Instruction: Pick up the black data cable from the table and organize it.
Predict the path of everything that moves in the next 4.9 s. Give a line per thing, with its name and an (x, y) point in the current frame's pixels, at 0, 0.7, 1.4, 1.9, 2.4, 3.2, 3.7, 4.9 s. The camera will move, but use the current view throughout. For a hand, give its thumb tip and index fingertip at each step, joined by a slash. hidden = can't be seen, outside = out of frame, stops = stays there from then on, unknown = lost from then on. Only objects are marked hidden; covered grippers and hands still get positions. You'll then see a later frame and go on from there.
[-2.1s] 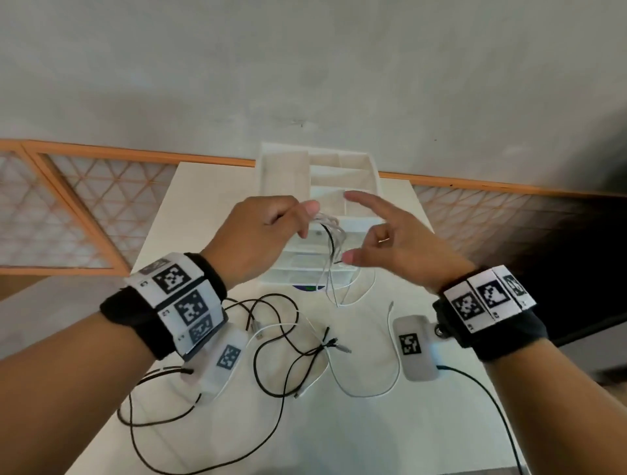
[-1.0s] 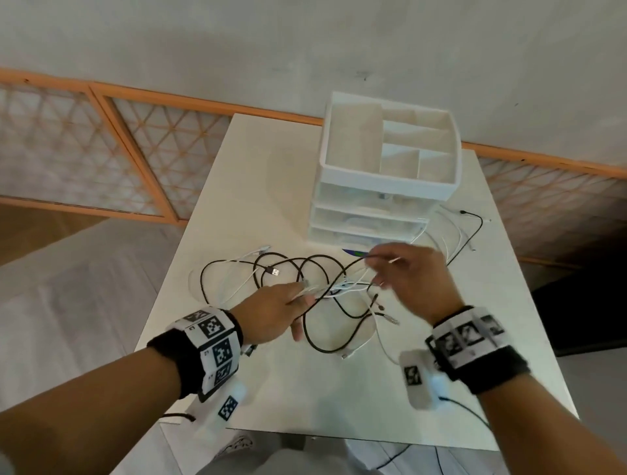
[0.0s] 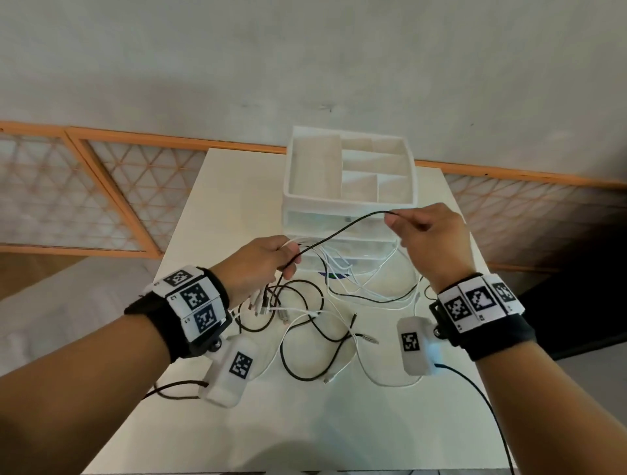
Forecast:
bundle of black and white data cables: (343, 269) (334, 259) (328, 282) (332, 281) (336, 280) (344, 275) (338, 283) (348, 260)
left hand: (297, 242)/(300, 263) (328, 242)/(314, 267) (256, 292)/(253, 310) (275, 281)/(267, 297) (274, 262)/(267, 283) (276, 251)/(269, 275) (282, 271)/(255, 292) (347, 237)/(319, 266)
right hand: (385, 212)/(387, 212) (317, 283)/(317, 258) (346, 315)/(346, 296) (277, 307)/(275, 309) (444, 179)/(433, 189) (436, 193)/(428, 175) (462, 194)/(462, 182) (321, 280)/(325, 259)

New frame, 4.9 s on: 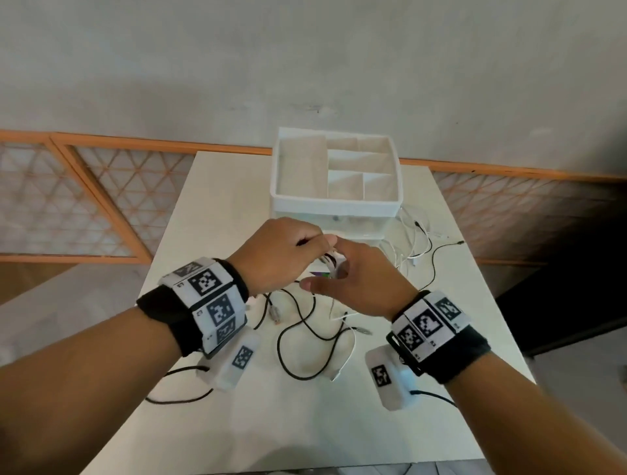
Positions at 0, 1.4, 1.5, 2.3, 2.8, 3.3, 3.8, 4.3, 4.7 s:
bundle of black and white data cables: (333, 258) (309, 299) (308, 295) (320, 292) (334, 266) (349, 271) (348, 239) (336, 268) (330, 254)
left hand: (332, 235)/(305, 264) (243, 324)/(236, 331) (258, 303)/(254, 311) (217, 317)/(211, 318) (292, 263)/(285, 261) (292, 269)/(288, 279) (324, 237)/(317, 254) (313, 211)/(296, 249) (294, 191)/(254, 213)
right hand: (307, 278)/(312, 258) (238, 351)/(251, 337) (230, 340)/(242, 327) (283, 328)/(294, 353) (297, 277)/(286, 293) (308, 278)/(301, 294) (310, 272)/(302, 277) (372, 249)/(370, 273) (387, 269)/(390, 293)

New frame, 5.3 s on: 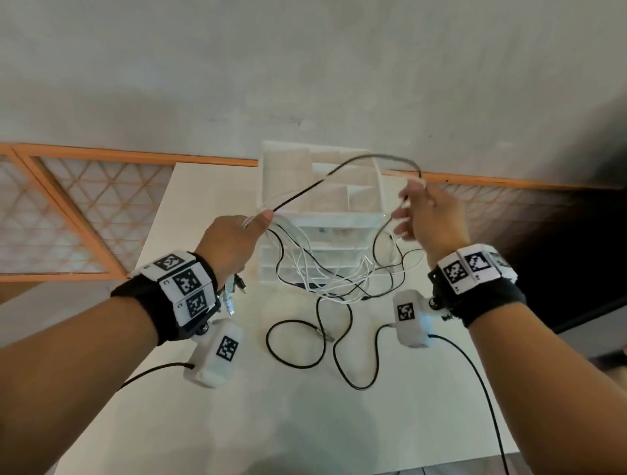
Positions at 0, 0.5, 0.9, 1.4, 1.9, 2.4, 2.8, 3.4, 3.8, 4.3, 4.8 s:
bundle of black and white data cables: (318, 269) (323, 275) (320, 273) (329, 276) (343, 260) (322, 291) (341, 288) (334, 277) (332, 264) (338, 292) (331, 286)
black data cable with silver plugs: (328, 341) (328, 341) (328, 341) (328, 341) (328, 341) (328, 341) (318, 331) (340, 258) (382, 293) (401, 231) hidden
left hand: (270, 207)/(242, 235) (283, 231)/(251, 252) (260, 225)/(237, 253) (282, 215)/(275, 259) (338, 217)/(310, 252) (278, 283)/(273, 307) (288, 272)/(277, 295) (286, 249)/(288, 272) (294, 226)/(275, 253) (286, 259)/(256, 283) (288, 246)/(280, 282)
right hand: (413, 185)/(400, 199) (436, 146)/(427, 143) (429, 165)/(434, 182) (428, 213)/(422, 199) (317, 285)/(320, 270) (339, 307)/(336, 291) (319, 357)/(310, 352) (353, 229)/(346, 232) (381, 275)/(379, 278) (425, 165)/(429, 174) (380, 289)/(372, 256)

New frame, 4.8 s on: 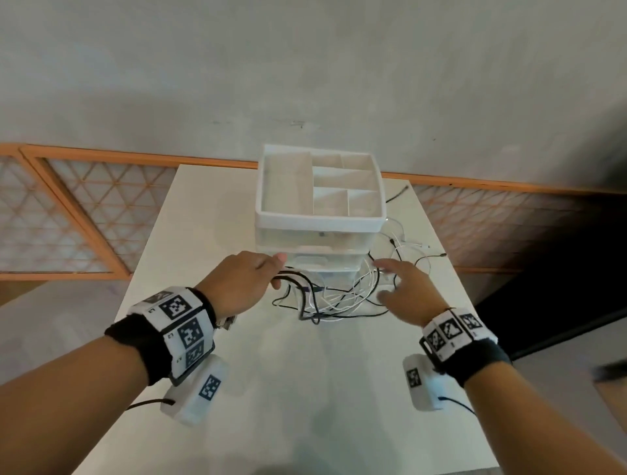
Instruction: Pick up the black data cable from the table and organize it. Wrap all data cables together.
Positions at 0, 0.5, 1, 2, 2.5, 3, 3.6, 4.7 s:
bundle of black and white data cables: (328, 292) (337, 301) (312, 325) (308, 295) (307, 284) (310, 289) (306, 288) (312, 298)
left hand: (285, 251)/(277, 287) (297, 291)/(274, 310) (301, 319)/(287, 341) (305, 309)/(313, 296) (283, 244)/(310, 276) (317, 266)/(309, 285) (297, 263)/(310, 269) (311, 263)/(305, 312)
right hand: (379, 294)/(372, 261) (368, 304)/(371, 295) (298, 330)/(290, 312) (307, 314)/(292, 277) (309, 287)/(294, 266) (299, 302)/(304, 256) (307, 292)/(296, 264) (308, 299)/(297, 296)

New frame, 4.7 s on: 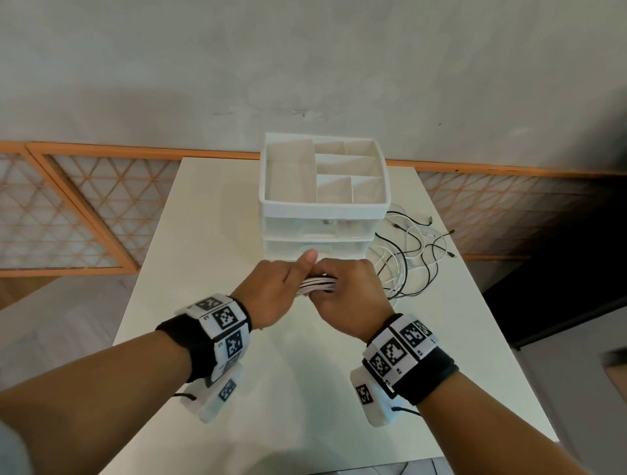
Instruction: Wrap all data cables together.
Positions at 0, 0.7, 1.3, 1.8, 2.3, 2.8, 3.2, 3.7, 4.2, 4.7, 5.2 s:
bundle of black and white data cables: (317, 284) (334, 278) (333, 262) (321, 261) (321, 264) (325, 265) (324, 262) (312, 255) (312, 251) (337, 225) (304, 241)
left hand: (316, 250)/(310, 298) (323, 250)/(297, 277) (311, 209)/(289, 237) (315, 230)/(296, 260) (293, 195)/(282, 224) (258, 179)/(262, 218) (303, 212)/(288, 239) (298, 212)/(291, 241) (292, 203)/(284, 233) (276, 219)/(271, 253) (253, 220)/(246, 260)
right hand: (313, 285)/(302, 283) (351, 297)/(358, 292) (366, 308)/(353, 268) (326, 252)/(327, 247) (338, 317)/(346, 335) (428, 227)/(423, 246) (359, 277)/(365, 250) (318, 238)/(325, 241) (315, 261)/(340, 209) (374, 213)/(375, 224) (331, 263)/(340, 240)

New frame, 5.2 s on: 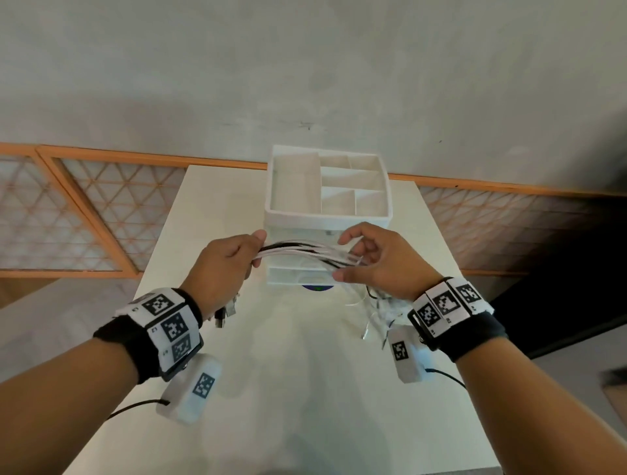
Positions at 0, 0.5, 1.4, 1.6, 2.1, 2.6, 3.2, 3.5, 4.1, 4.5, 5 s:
bundle of black and white data cables: (309, 251) (308, 252) (325, 245) (322, 253) (338, 222) (320, 240) (347, 247) (353, 211) (358, 200) (352, 239) (340, 231)
left hand: (261, 229)/(251, 268) (266, 176)/(244, 220) (286, 211)/(270, 245) (300, 216)/(281, 246) (277, 233)/(277, 263) (310, 197)/(334, 251) (340, 197)/(318, 232) (324, 173)/(304, 211) (295, 158)/(285, 200) (312, 180)/(293, 222) (277, 174)/(259, 216)
right hand: (335, 273)/(343, 251) (325, 298)/(333, 295) (324, 264)/(329, 263) (300, 274)/(307, 273) (367, 197)/(403, 222) (338, 233)/(371, 236) (343, 275)/(354, 275) (389, 234)/(400, 260) (398, 247)/(404, 261) (387, 296)/(393, 295) (414, 278)/(413, 273)

